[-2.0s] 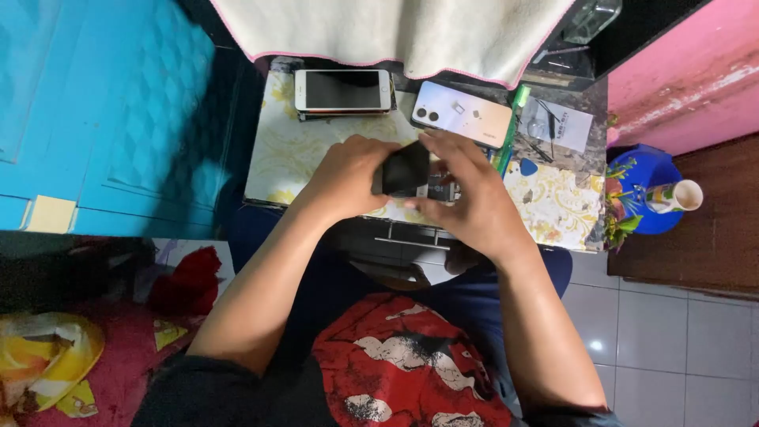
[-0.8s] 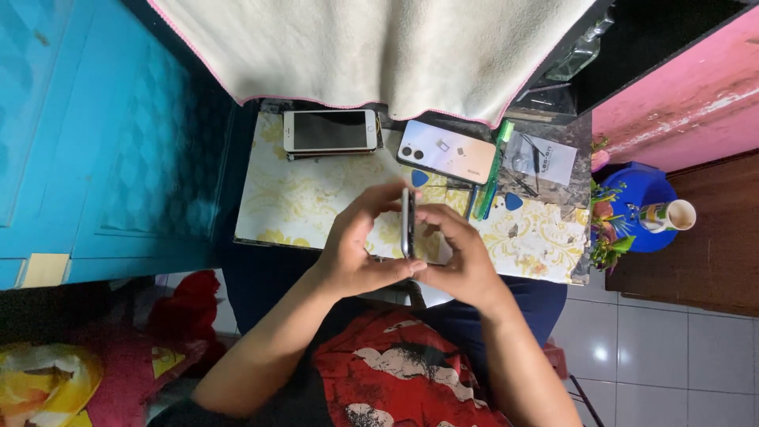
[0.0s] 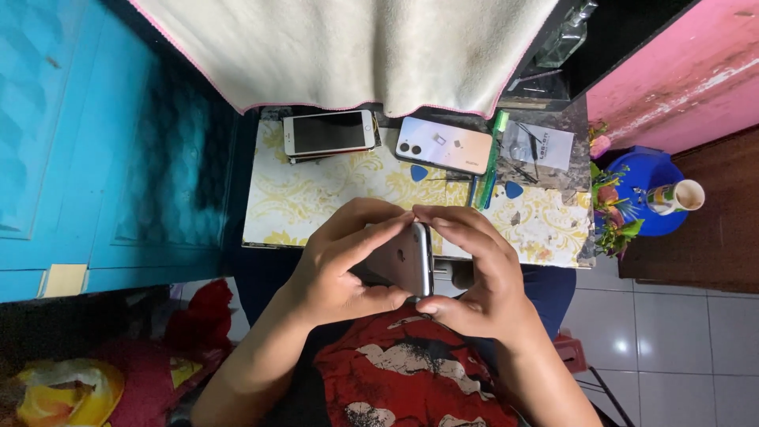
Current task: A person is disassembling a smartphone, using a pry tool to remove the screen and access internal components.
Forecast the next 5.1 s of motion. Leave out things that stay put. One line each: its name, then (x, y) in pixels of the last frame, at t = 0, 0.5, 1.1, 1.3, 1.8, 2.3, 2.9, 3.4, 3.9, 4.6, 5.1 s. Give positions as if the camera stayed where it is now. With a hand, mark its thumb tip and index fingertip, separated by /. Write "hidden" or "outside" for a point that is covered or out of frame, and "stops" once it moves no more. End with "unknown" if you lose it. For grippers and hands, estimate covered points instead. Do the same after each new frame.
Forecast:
silver iPhone with loose black screen: (406, 259) (408, 267) (405, 239) (405, 239) (412, 251) (408, 265) (410, 265) (409, 255) (397, 246) (399, 258) (401, 270)
left hand: (416, 283)/(410, 214) (414, 310)/(370, 190) (411, 277)/(366, 167) (411, 280)/(369, 169) (419, 289)/(376, 176) (423, 305)/(366, 179) (424, 301)/(367, 175) (414, 299)/(366, 176) (413, 304)/(401, 202) (413, 313)/(397, 208) (385, 320)/(375, 202)
right hand: (416, 308)/(435, 220) (437, 330)/(451, 241) (412, 282)/(427, 243) (408, 282)/(430, 223) (416, 298)/(455, 258) (426, 316)/(458, 266) (430, 315)/(451, 275) (422, 296)/(436, 251) (397, 291)/(415, 245) (401, 302)/(415, 256) (401, 321)/(412, 272)

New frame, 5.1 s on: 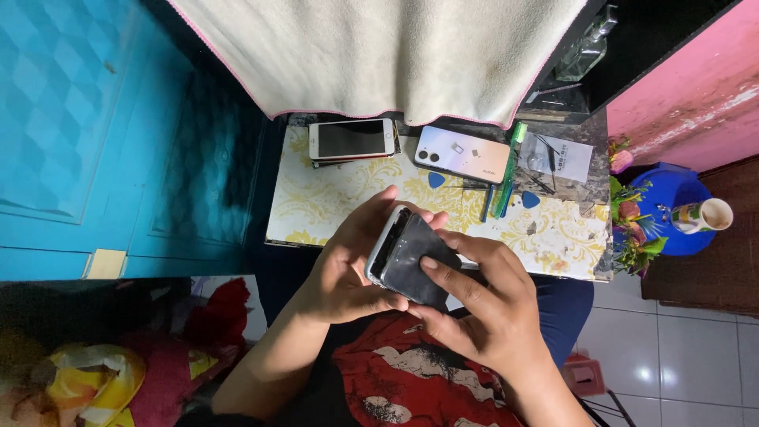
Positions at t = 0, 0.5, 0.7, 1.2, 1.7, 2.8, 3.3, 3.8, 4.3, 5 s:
silver iPhone with loose black screen: (415, 261) (400, 256) (407, 255) (421, 262) (419, 257) (404, 244) (398, 261) (401, 262) (395, 266) (406, 245)
left hand: (398, 306)/(393, 195) (371, 289)/(385, 197) (381, 290)/(388, 195) (385, 294)/(401, 202) (383, 282)/(400, 196) (346, 227)/(401, 182) (347, 301)/(403, 203) (358, 294)/(415, 210) (349, 291)/(405, 216) (368, 254)/(419, 196)
right hand: (413, 311)/(425, 265) (402, 299)/(408, 257) (411, 299)/(412, 255) (433, 306)/(422, 260) (422, 295)/(409, 247) (381, 278)/(380, 235) (382, 311)/(392, 285) (380, 307)/(390, 283) (388, 312)/(377, 281) (392, 274)/(386, 253)

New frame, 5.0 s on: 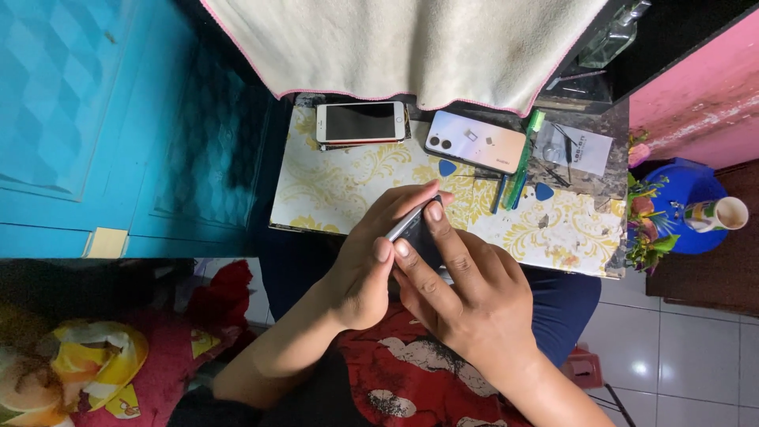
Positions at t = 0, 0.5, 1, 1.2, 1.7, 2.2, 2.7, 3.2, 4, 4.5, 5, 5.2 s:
silver iPhone with loose black screen: (419, 237) (424, 207) (431, 213) (434, 211) (434, 208) (430, 217) (420, 225) (418, 227) (433, 228) (426, 209) stops
left hand: (380, 245)/(435, 186) (384, 190)/(409, 175) (395, 197)/(409, 181) (387, 198)/(406, 184) (380, 214)/(398, 191) (403, 229)/(414, 206) (401, 229)/(404, 216) (401, 232)/(401, 221) (428, 225)/(431, 210) (407, 207)/(409, 196) (414, 205)/(413, 197) (412, 204)/(413, 201)
right hand: (401, 266)/(397, 244) (428, 236)/(379, 201) (436, 234)/(385, 199) (433, 236)/(384, 208) (440, 215)/(459, 190) (434, 227)/(452, 210) (427, 234)/(443, 216) (438, 233)/(442, 220) (445, 233)/(455, 221) (447, 213)/(441, 200) (437, 213)/(429, 200) (434, 214)/(425, 200)

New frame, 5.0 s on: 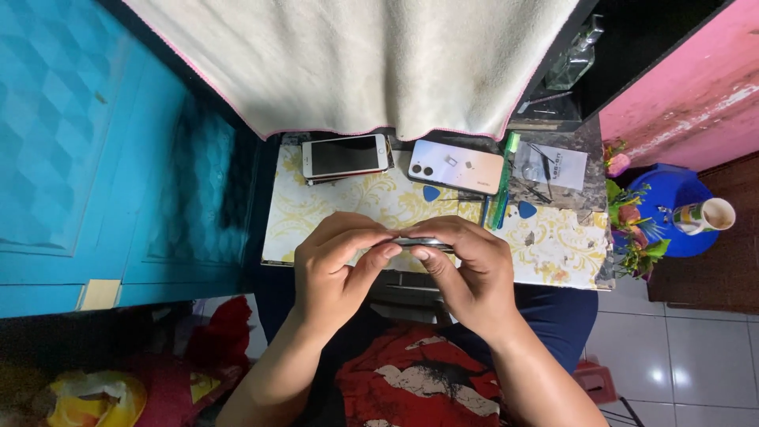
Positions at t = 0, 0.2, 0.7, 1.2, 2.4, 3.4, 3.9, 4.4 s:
silver iPhone with loose black screen: (410, 243) (410, 246) (405, 247) (405, 259) (401, 246) (430, 253) (437, 259) (439, 245)
left hand: (394, 241)/(393, 233) (392, 241)/(393, 237) (395, 250)/(402, 226) (391, 261)/(402, 246) (383, 247)/(361, 225) (420, 259)/(423, 240) (421, 265)/(429, 247) (403, 253)/(399, 216)
right hand: (416, 247)/(408, 235) (413, 249)/(404, 236) (407, 256)/(404, 238) (409, 265)/(404, 248) (435, 255)/(423, 240) (454, 258)/(453, 250) (442, 262)/(459, 256) (464, 251)/(472, 242)

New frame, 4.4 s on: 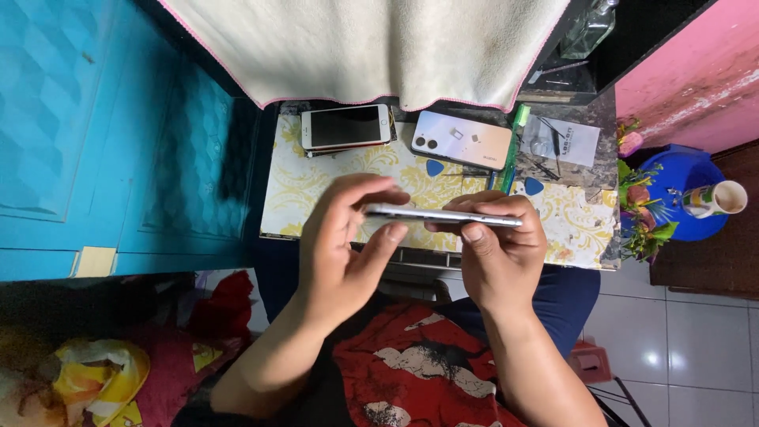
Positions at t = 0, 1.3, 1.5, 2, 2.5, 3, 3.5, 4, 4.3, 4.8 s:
silver iPhone with loose black screen: (441, 216) (419, 222) (419, 223) (421, 224) (421, 222) (425, 229) (424, 232) (421, 232) (423, 228) (405, 216)
left hand: (402, 222)/(399, 182) (404, 222)/(393, 207) (404, 220)/(395, 209) (405, 219)/(393, 210) (405, 216)/(394, 198) (396, 215)/(407, 209) (406, 227)/(400, 207) (410, 226)/(400, 215) (400, 223)/(393, 198) (419, 252)/(401, 180)
right hand: (466, 223)/(476, 214) (428, 225)/(437, 215) (431, 224)/(439, 216) (433, 224)/(441, 216) (433, 223)/(439, 213) (444, 224)/(447, 219) (436, 234)/(448, 222) (425, 236)/(437, 226) (432, 228)/(443, 217) (430, 207)/(432, 182)

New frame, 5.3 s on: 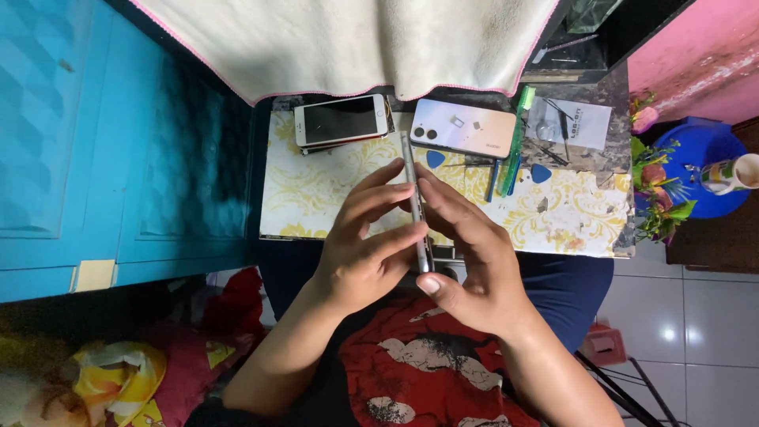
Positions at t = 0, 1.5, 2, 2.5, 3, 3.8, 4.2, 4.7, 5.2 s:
silver iPhone with loose black screen: (417, 206) (414, 229) (413, 232) (418, 233) (424, 233) (432, 237) (436, 237) (436, 235) (429, 232)
left hand: (421, 238)/(421, 229) (408, 274)/(400, 167) (410, 282)/(395, 170) (414, 278)/(400, 169) (422, 285)/(405, 169) (425, 288)/(413, 167) (429, 288)/(416, 170) (427, 294)/(418, 168) (429, 288)/(411, 168)
right hand: (419, 277)/(422, 187) (415, 315)/(414, 250) (419, 322)/(414, 254) (434, 327)/(424, 255) (442, 324)/(432, 258) (449, 334)/(438, 266) (451, 334)/(443, 265) (450, 332)/(442, 265) (446, 323)/(434, 260)

